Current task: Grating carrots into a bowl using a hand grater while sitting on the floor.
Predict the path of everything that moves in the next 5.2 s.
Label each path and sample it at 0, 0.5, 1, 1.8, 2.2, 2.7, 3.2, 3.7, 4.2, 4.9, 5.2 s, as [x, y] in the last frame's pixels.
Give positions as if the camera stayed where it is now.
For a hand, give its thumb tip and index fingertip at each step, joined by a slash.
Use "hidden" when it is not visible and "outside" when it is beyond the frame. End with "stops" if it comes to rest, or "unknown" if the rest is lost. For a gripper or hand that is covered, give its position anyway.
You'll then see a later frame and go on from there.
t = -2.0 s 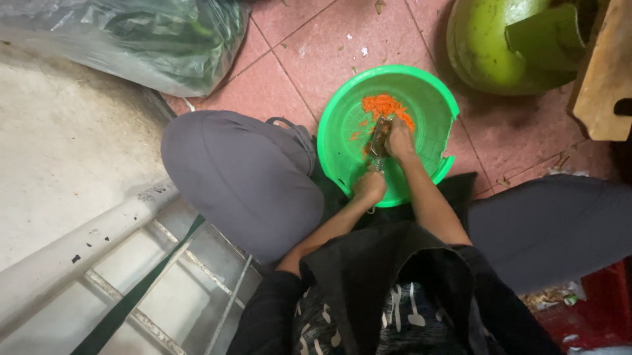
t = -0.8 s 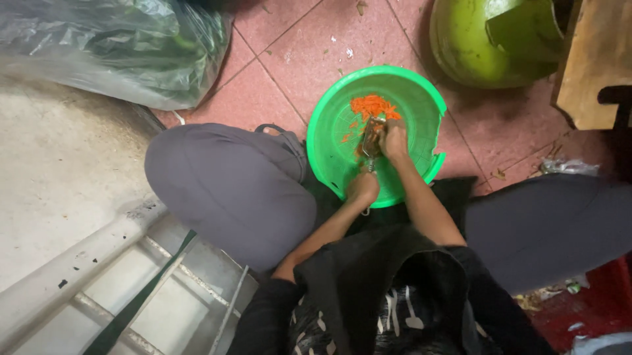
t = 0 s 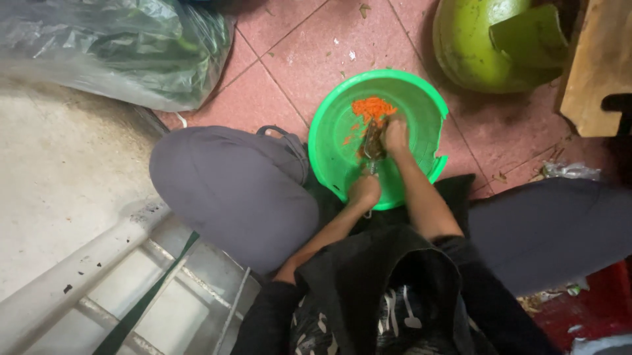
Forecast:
small carrot stub: [385, 122] [382, 139] [391, 117] [384, 142] [385, 147] [384, 138] [386, 140] [384, 127] [385, 125] [380, 143] [378, 126]
right hand: [387, 123]/[387, 119] [381, 138]/[385, 135] [391, 116]/[394, 113] [383, 143]/[386, 135] [384, 151]/[386, 143] [383, 141]/[385, 137] [388, 139]/[386, 136] [384, 129]/[383, 127] [383, 125]/[383, 120] [378, 143]/[380, 142] [377, 124]/[378, 121]

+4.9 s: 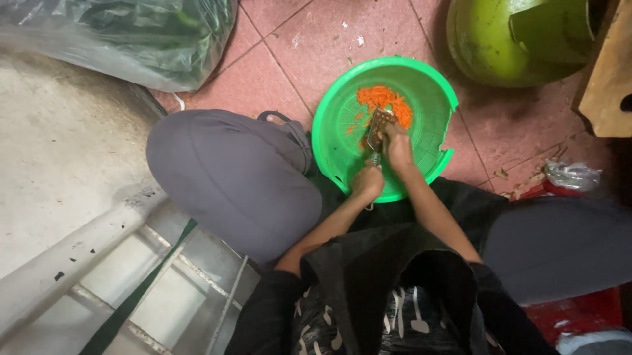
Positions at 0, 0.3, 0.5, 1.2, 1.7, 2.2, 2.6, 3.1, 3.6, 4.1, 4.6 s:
small carrot stub: [384, 135] [383, 118] [382, 112] [383, 117] [383, 138] [381, 123] [381, 114] [392, 133] [393, 135] [394, 118] [389, 125]
right hand: [383, 135]/[385, 134] [383, 116]/[383, 113] [380, 110]/[381, 109] [384, 119]/[383, 116] [383, 140]/[383, 134] [381, 122]/[381, 116] [384, 115]/[383, 110] [391, 134]/[396, 127] [396, 135]/[398, 132] [398, 117]/[395, 115] [391, 125]/[389, 123]

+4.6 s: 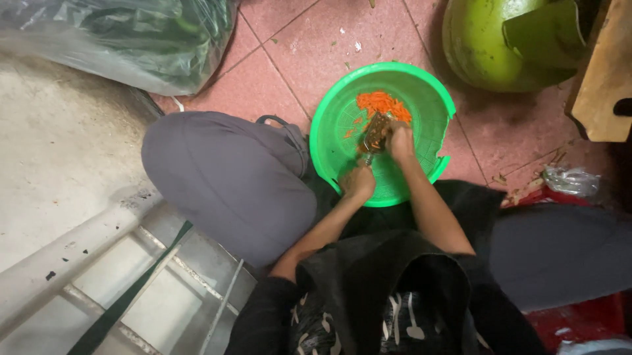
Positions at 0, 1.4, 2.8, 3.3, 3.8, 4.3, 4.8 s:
small carrot stub: [387, 131] [389, 134] [385, 142] [388, 121] [388, 120] [387, 120] [381, 147]
right hand: [389, 131]/[386, 129] [394, 133]/[389, 128] [389, 139]/[386, 138] [390, 120]/[386, 118] [393, 119]/[390, 116] [392, 118]/[389, 118] [382, 148]/[380, 144]

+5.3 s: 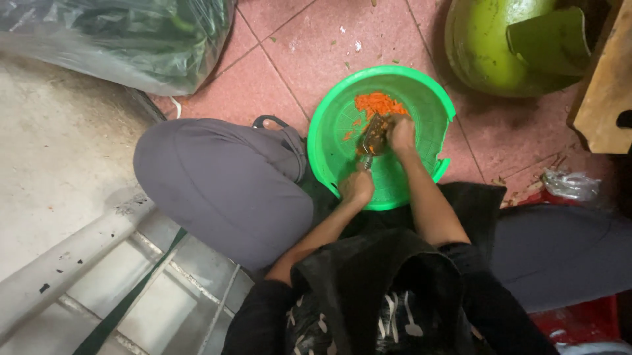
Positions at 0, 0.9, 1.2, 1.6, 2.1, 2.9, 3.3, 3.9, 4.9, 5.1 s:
metal hand grater: [373, 139] [373, 140] [375, 139] [372, 139] [371, 136] [386, 143] [387, 145] [382, 160] stops
small carrot stub: [387, 125] [391, 136] [385, 146] [387, 126] [388, 120] hidden hidden hidden hidden hidden
long whole carrot: hidden hidden hidden hidden hidden hidden hidden outside [443, 126] [428, 124]
left hand: [370, 171]/[361, 171] [366, 169]/[359, 170] [368, 170]/[361, 169] [366, 169]/[359, 169] [364, 166]/[357, 167] [382, 168]/[369, 152] [403, 180]/[395, 167] [422, 190]/[417, 178] [435, 99]/[469, 117] [413, 95]/[447, 113]
right hand: [392, 126]/[388, 124] [390, 136]/[391, 134] [389, 149]/[384, 147] [387, 130]/[385, 126] [387, 128]/[383, 122] unknown

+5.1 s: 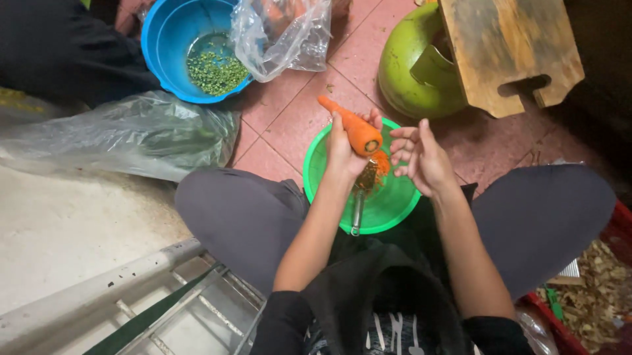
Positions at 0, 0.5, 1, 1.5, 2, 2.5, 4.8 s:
long whole carrot: [354, 126] [364, 125] [419, 116] [403, 168] [366, 135] [325, 105] [418, 59]
left hand: [334, 111]/[362, 114] [361, 131]/[377, 128] [356, 158]/[360, 154] [402, 185]/[396, 164] [375, 135]/[368, 137] [335, 96]/[331, 95] [455, 54]/[430, 49]
right hand: [429, 120]/[395, 134] [408, 142]/[375, 149] [427, 138]/[419, 136] [509, 172]/[499, 165] [552, 311]/[547, 307] [573, 321]/[593, 326] unknown

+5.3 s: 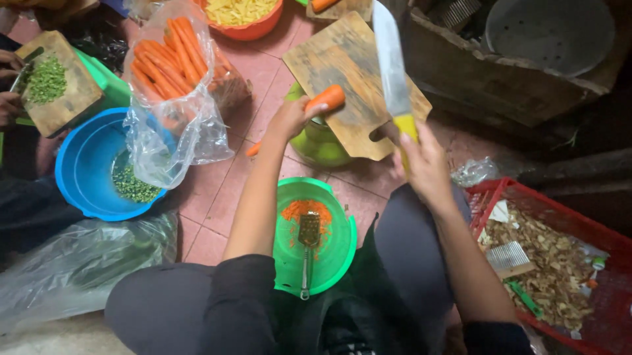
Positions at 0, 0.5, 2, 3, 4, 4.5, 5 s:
long whole carrot: [299, 117] [294, 119] [292, 119] [295, 113] [297, 232] [315, 245] [302, 256]
yellow-handled knife: [397, 89] [340, 87] [334, 90] [334, 88] [370, 138] hidden hidden
left hand: [325, 105]/[313, 107] [320, 105]/[306, 107] [323, 115]/[302, 107] [313, 110]/[297, 104] [283, 249]/[271, 241] [328, 257]/[318, 254] [323, 260]/[321, 263]
right hand: [405, 135]/[403, 121] [351, 109]/[364, 109] [342, 108]/[353, 108] [341, 100]/[352, 97] [308, 240]/[311, 222] [321, 255]/[323, 238] [306, 257]/[304, 250]

